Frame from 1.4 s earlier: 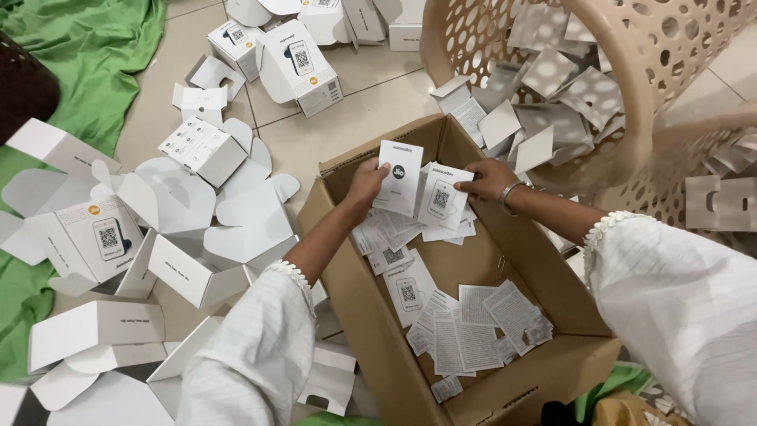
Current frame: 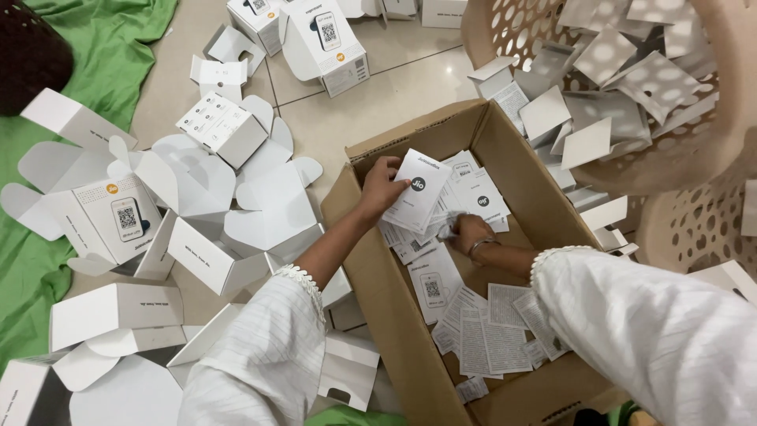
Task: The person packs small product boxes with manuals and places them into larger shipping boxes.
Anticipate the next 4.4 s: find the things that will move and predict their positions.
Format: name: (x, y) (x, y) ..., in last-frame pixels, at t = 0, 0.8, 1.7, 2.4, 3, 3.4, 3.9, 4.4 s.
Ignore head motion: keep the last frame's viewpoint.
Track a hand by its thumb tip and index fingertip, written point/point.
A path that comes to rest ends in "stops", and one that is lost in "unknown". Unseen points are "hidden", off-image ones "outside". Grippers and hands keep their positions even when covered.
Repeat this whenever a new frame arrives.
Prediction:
bunch of Jio manuals and leaflets: (416, 189) (308, 224) (300, 280) (300, 280) (300, 280) (300, 280) (300, 280) hidden
folded white cardboard insert with slot: (348, 370) (348, 370) (348, 370) (348, 370) (348, 370) (348, 370) (337, 341) (311, 283)
left hand: (409, 180)/(400, 162) (300, 211)/(303, 207) (308, 221)/(300, 202) (622, 213)/(635, 201) (473, 202)/(474, 194) (348, 324)/(343, 309) (327, 328)/(332, 310) (289, 255)/(285, 240)
right hand: (449, 242)/(453, 237) (320, 213)/(329, 196) (333, 237)/(319, 212) (635, 226)/(635, 221) (476, 229)/(476, 223) (355, 318)/(353, 314) (346, 334)/(355, 310) (313, 243)/(307, 231)

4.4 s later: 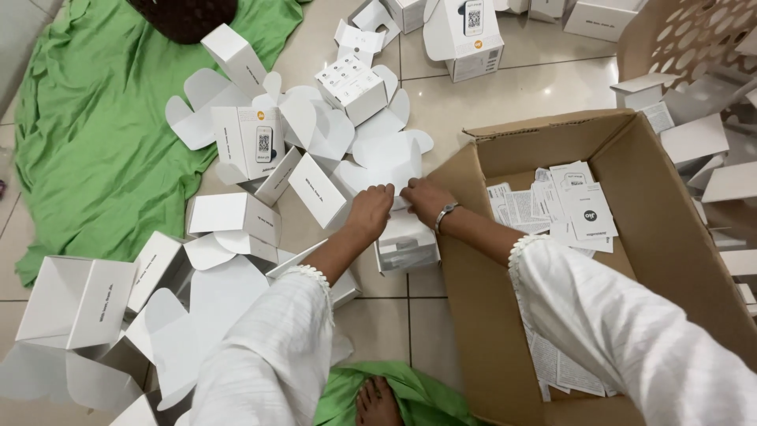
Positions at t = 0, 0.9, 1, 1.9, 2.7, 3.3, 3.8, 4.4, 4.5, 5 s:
white cardboard insert with round hole: hidden hidden hidden (715, 131) (444, 156) (416, 180) (389, 216) (392, 221) (393, 222) (397, 226)
left hand: (385, 214)/(385, 200) (444, 157)/(446, 144) (487, 139)/(489, 130) (643, 163)/(655, 133) (445, 137)/(424, 86) (355, 129)/(351, 116) (397, 169)/(380, 173) (376, 183)/(373, 187) (375, 184)/(373, 187) (382, 179)/(382, 180)
right hand: (410, 210)/(407, 197) (455, 174)/(450, 160) (497, 169)/(492, 136) (737, 107)/outside (461, 86)/(456, 94) (414, 159)/(410, 148) (398, 172)/(400, 173) (404, 178)/(401, 188) (404, 181)/(402, 190) (406, 188)/(406, 192)

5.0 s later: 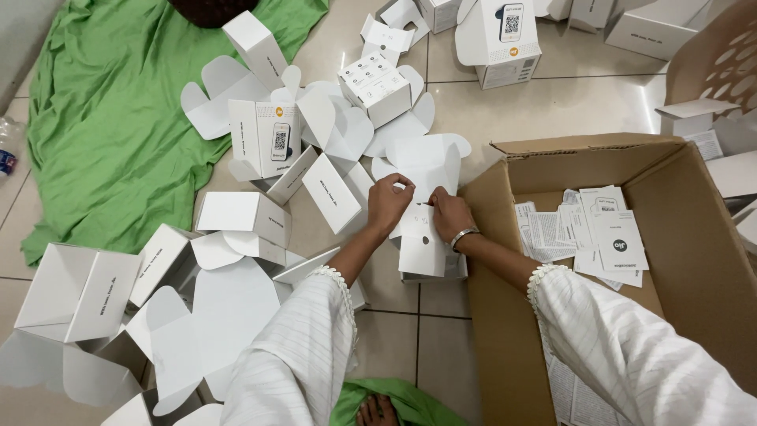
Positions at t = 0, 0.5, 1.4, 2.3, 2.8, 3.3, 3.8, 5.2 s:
white product box with flip lid: (431, 246) (431, 246) (431, 246) (431, 246) (431, 246) (440, 231) (441, 228) (434, 222)
white cardboard insert with round hole: (422, 237) (430, 242) (439, 244) (438, 246) (436, 242) (434, 234) (438, 238) (427, 235)
left hand: (412, 187)/(411, 187) (417, 197)/(417, 195) (425, 196)/(418, 185) (415, 192)/(412, 188) (412, 192)/(412, 189) (409, 187)/(412, 181) (420, 192)/(422, 178) (406, 204)/(412, 185)
right hand: (435, 197)/(434, 201) (447, 209)/(440, 205) (428, 234)/(435, 206) (435, 255)/(435, 209) (438, 240)/(445, 221) (439, 230)/(418, 198) (447, 231)/(428, 208) (432, 238)/(425, 208)

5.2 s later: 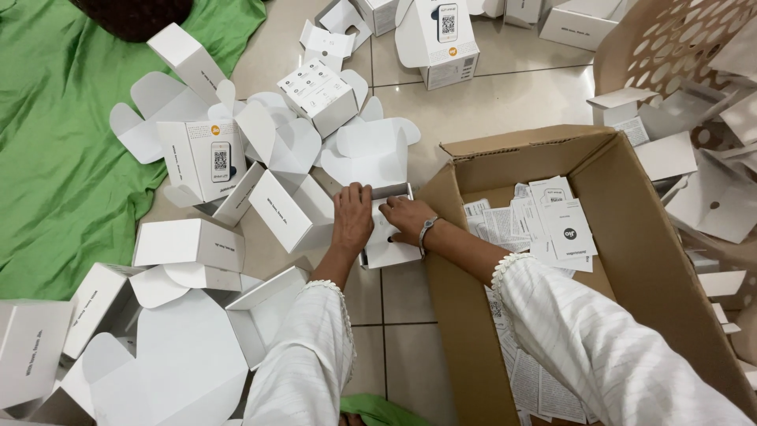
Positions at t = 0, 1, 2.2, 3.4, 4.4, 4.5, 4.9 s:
white cardboard insert with round hole: (388, 237) (373, 242) stops
left hand: (365, 208)/(369, 189) (367, 239)/(344, 195) (331, 174)/(341, 164) (338, 176)/(347, 188) (342, 178)/(350, 187) stops
right hand: (394, 239)/(384, 209) (401, 233)/(394, 172) (415, 218)/(412, 212) (409, 218)/(409, 218) (408, 218)/(409, 223) (409, 217)/(410, 224) (403, 227)/(410, 222)

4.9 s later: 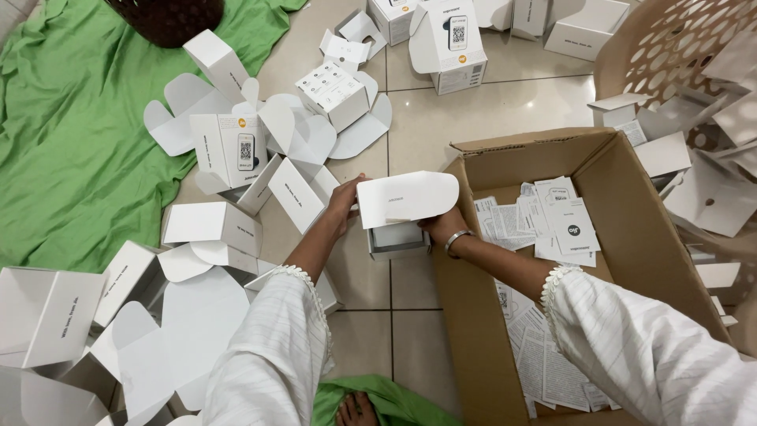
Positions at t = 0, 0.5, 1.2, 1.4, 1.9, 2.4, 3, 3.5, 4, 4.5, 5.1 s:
white product box with flip lid: (400, 217) (399, 220) (385, 236) (381, 221) (449, 190) hidden hidden hidden hidden hidden hidden
white product box with flip lid: (302, 194) (302, 194) (302, 194) (302, 194) (302, 194) (302, 194) (319, 189) (386, 216) (380, 234) stops
left hand: (363, 174)/(374, 185) (366, 184)/(365, 193) (364, 213)/(363, 220) (362, 200)/(359, 216) (373, 90)/(355, 81) (371, 135)/(353, 126) (328, 188)/(279, 170) (384, 231)/(380, 235) (492, 164)/(478, 166) (530, 283)/(539, 278) (509, 269)/(509, 269)
right hand: (418, 222)/(424, 218) (392, 265)/(404, 287) (387, 241)/(409, 224) (388, 216)/(410, 182) (465, 146)/(451, 158) outside/(572, 7) (384, 208)/(392, 196) (393, 228)/(396, 208) (551, 223)/(554, 215) (555, 299)/(557, 298) (563, 313)/(565, 302)

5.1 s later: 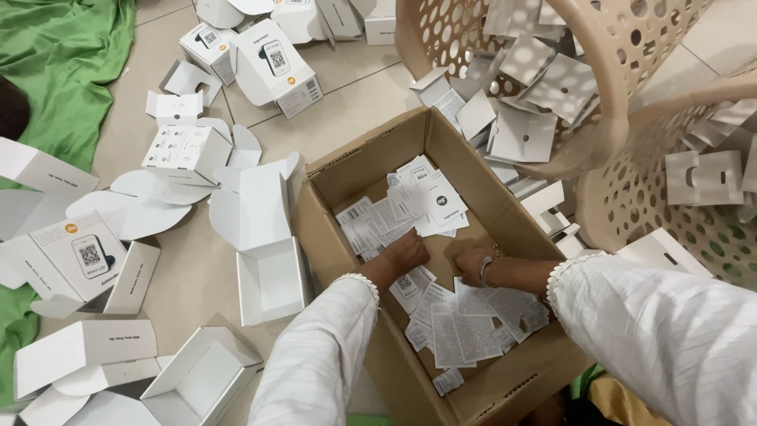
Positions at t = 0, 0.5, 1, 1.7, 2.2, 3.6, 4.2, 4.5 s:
bunch of Jio manuals and leaflets: hidden (409, 212) (390, 183) (412, 194) (406, 208) (307, 207) (276, 285) (285, 295)
left hand: (413, 255)/(413, 255) (395, 205)/(393, 195) (367, 179)/(368, 182) (385, 190)/(394, 189) (398, 202)/(393, 196) (293, 202)/(304, 196) (263, 278)/(263, 273) (266, 271)/(270, 268)
right hand: (463, 279)/(463, 268) (436, 228)/(446, 202) (456, 207)/(456, 196) (418, 196)/(415, 188) (447, 250)/(457, 238) (328, 197)/(331, 206) (288, 279)/(298, 283) (291, 282)/(305, 275)

